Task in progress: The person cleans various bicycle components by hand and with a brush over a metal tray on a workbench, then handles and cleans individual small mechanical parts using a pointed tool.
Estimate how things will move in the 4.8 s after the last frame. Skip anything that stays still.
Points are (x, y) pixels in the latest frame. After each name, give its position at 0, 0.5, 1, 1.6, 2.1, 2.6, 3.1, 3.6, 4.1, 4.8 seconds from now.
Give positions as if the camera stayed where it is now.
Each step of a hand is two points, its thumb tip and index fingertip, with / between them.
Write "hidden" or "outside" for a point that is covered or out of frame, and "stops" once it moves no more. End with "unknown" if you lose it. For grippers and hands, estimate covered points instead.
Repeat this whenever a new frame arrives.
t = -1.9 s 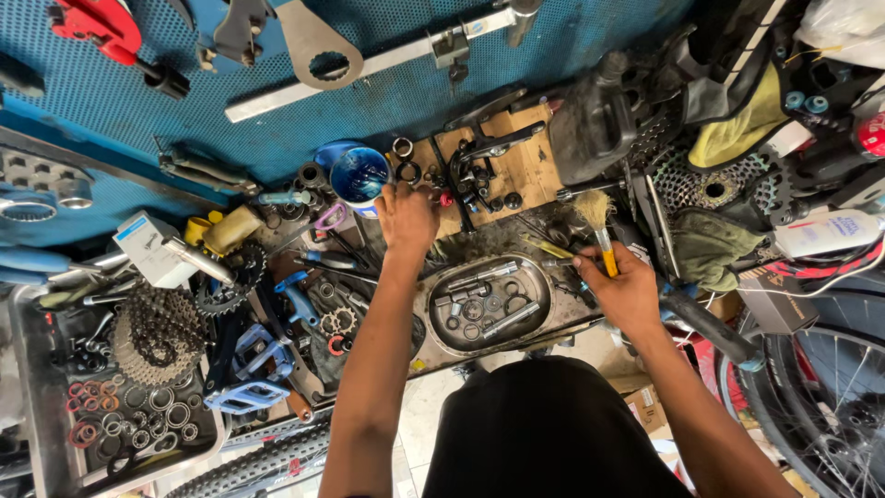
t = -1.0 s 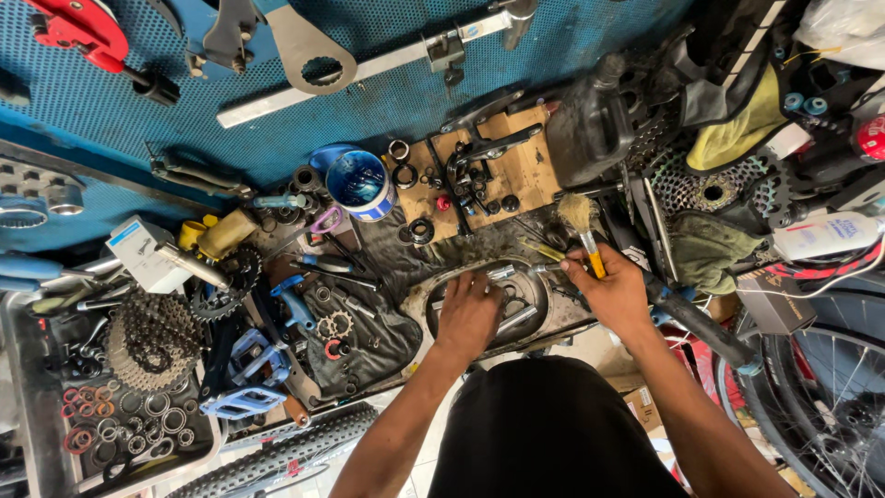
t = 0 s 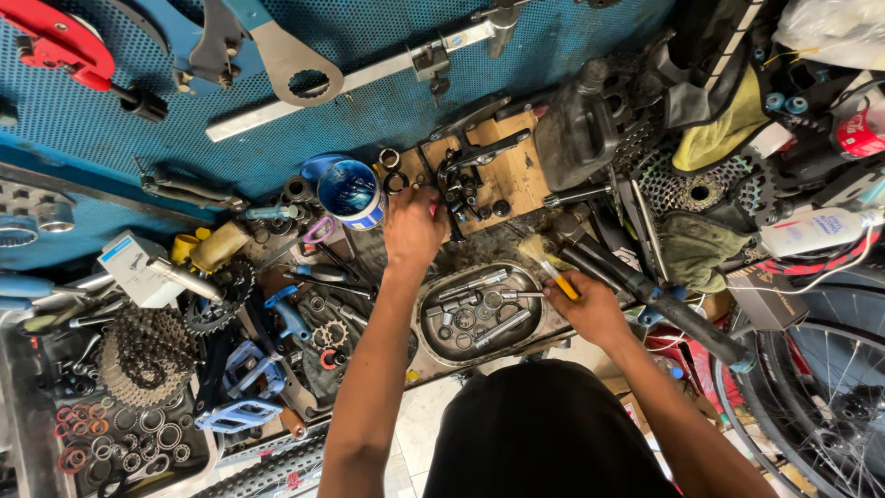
yellow-handled paintbrush: (550, 268) (588, 249) (587, 245) (609, 239) (618, 244) (613, 243) (605, 245) (612, 247) (610, 247) (599, 250)
long black bar part: (440, 191) (440, 191) (440, 191) (440, 191) (440, 191) (429, 181) (421, 172) (449, 187) (472, 198) (472, 198)
left hand: (442, 208)/(435, 195) (447, 179)/(433, 163) (432, 175)/(411, 160) (499, 274)/(506, 258) (416, 184)/(414, 171) (448, 178)/(427, 181) (478, 200)/(425, 174) (501, 196)/(450, 170) (452, 192)/(424, 167) (455, 205)/(449, 190)
right hand: (547, 291)/(550, 285) (583, 273)/(588, 268) (583, 269)/(587, 260) (602, 263)/(605, 257) (610, 269)/(615, 262) (607, 269)/(612, 260) (600, 270)/(605, 262) (606, 271)/(610, 263) (606, 274)/(609, 267) (595, 275)/(598, 266)

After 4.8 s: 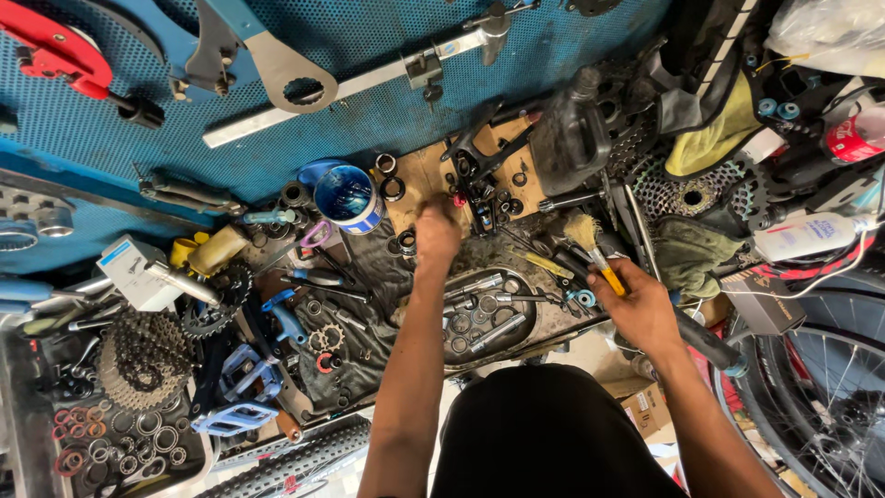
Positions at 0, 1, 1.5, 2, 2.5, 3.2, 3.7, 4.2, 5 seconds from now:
yellow-handled paintbrush: (596, 255) (659, 212) (645, 222) (512, 279) (514, 261) stops
dark metal pivot axle: hidden hidden hidden hidden (467, 315) (438, 333) (451, 328) (452, 322) (439, 315)
left hand: (453, 209)/(447, 193) (432, 281)/(427, 263) (430, 309)/(426, 295) (449, 316)/(446, 303) (458, 327)/(449, 307) (440, 351)/(430, 325) (449, 341)/(433, 325) (445, 333)/(433, 322) (425, 329)/(418, 322)
right hand: (592, 280)/(595, 271) (666, 230)/(679, 225) (659, 243)/(662, 234) (530, 287)/(531, 267) (467, 328)/(465, 299) (461, 335)/(452, 317) (462, 333)/(464, 323) (455, 337)/(450, 307) (458, 324)/(458, 309)

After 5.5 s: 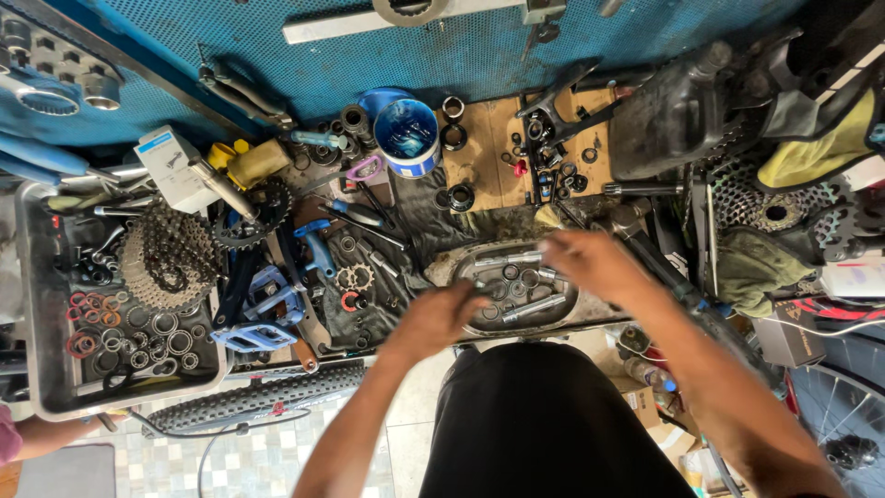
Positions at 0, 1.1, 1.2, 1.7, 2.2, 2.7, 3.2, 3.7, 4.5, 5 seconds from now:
yellow utility knife: (599, 247) (599, 247) (599, 247) (599, 247) (594, 243) (608, 251) (587, 266) (543, 302) (521, 258) (517, 281)
left hand: (488, 301)/(478, 292) (468, 282)/(455, 276) (484, 278)/(473, 265) (517, 306)/(516, 282) (501, 286)/(506, 278) (489, 289)/(500, 278) (486, 277)/(497, 272) (491, 272)/(492, 259) (472, 272)/(471, 268) (484, 280)/(485, 274)
right hand: (539, 256)/(541, 253) (652, 264)/(657, 248) (645, 258)/(650, 245) (608, 260)/(619, 253) (612, 272)/(621, 255) (640, 263)/(637, 257) (587, 284)/(592, 260) (548, 310)/(548, 289) (519, 267)/(526, 236) (521, 290)/(528, 279)

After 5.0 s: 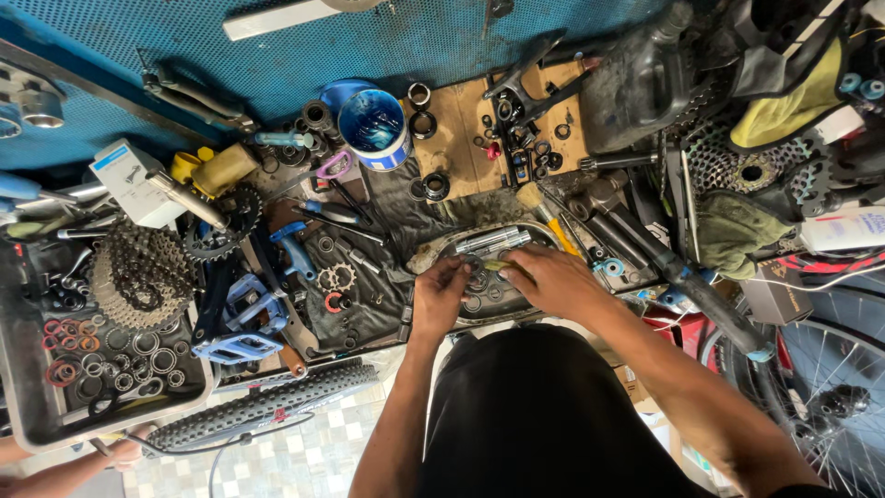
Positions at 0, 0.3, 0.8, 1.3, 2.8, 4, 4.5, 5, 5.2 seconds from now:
yellow utility knife: (501, 264) (495, 264) (493, 265) (494, 263) (528, 272) (504, 272) (503, 270) (515, 268) (524, 266)
small cartridge bearing: (469, 266) (470, 264) (468, 265) (469, 264) (470, 266) (477, 270) (479, 264) (489, 270) (476, 278)
right hand: (504, 273)/(511, 262) (497, 273)/(506, 262) (497, 272)/(506, 263) (494, 270)/(502, 259) (536, 285)/(533, 270) (499, 281)/(502, 269) (499, 278)/(500, 262) (507, 276)/(509, 259) (512, 277)/(516, 257)

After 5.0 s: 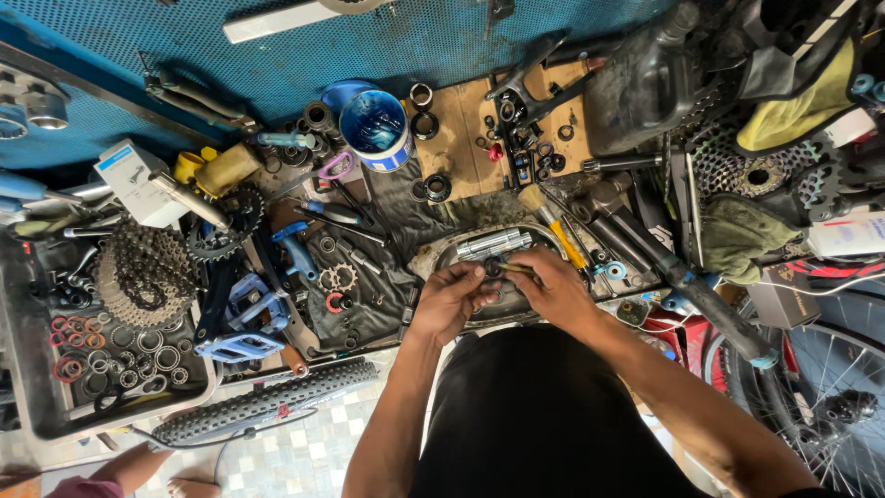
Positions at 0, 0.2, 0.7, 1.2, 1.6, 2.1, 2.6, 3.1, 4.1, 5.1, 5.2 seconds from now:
yellow utility knife: (519, 268) (527, 266) (546, 263) (552, 262) (553, 262) (549, 272) (537, 272) (526, 274) (537, 269) (521, 272) (522, 272)
left hand: (478, 269)/(484, 271) (468, 271)/(471, 271) (468, 282)/(462, 273) (492, 295)/(499, 280) (514, 287)/(494, 269) (502, 274)/(494, 254) (503, 276)/(498, 259) (497, 276)/(492, 260) (472, 273)/(483, 273) (486, 277)/(481, 262) (485, 277)/(481, 261)
right hand: (510, 276)/(512, 258) (515, 277)/(520, 257) (553, 273)/(547, 253) (553, 272)/(554, 253) (551, 271)/(553, 252) (541, 283)/(541, 264) (524, 279)/(527, 263) (518, 284)/(521, 268) (526, 278)/(531, 257) (509, 282)/(510, 267) (510, 284)/(513, 271)

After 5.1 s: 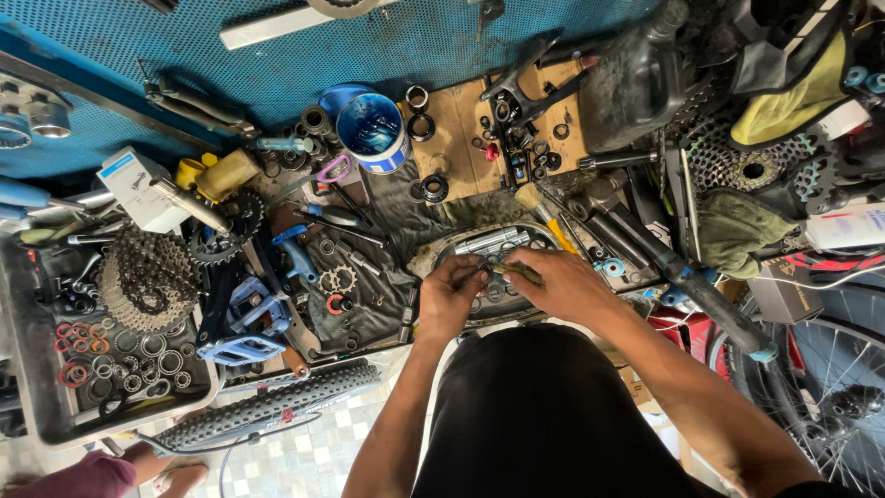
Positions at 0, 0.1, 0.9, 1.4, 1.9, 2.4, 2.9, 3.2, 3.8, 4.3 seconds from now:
yellow utility knife: (519, 270) (520, 269) (509, 269) (520, 275) (555, 251) (541, 258) (548, 255) (547, 255) (546, 257) (516, 274)
small cartridge bearing: (485, 266) (485, 267) (484, 265) (488, 270) (468, 269) hidden hidden hidden hidden hidden
small cartridge bearing: hidden hidden hidden hidden hidden hidden hidden hidden (450, 292) (469, 268)
left hand: (484, 275)/(479, 261) (483, 275)/(479, 260) (477, 266)/(478, 259) (473, 271)/(482, 273) (480, 269)/(471, 266) (487, 276)/(472, 253) (470, 281)/(468, 260) (460, 298)/(454, 288) (456, 302)/(448, 289) (456, 264)/(467, 262)
right hand: (507, 280)/(508, 264) (508, 281)/(511, 268) (506, 279)/(506, 263) (510, 284)/(515, 266) (542, 261)/(550, 240) (524, 266)/(529, 250) (532, 265)/(537, 250) (531, 266)/(536, 249) (531, 268)/(539, 236) (507, 287)/(505, 264)

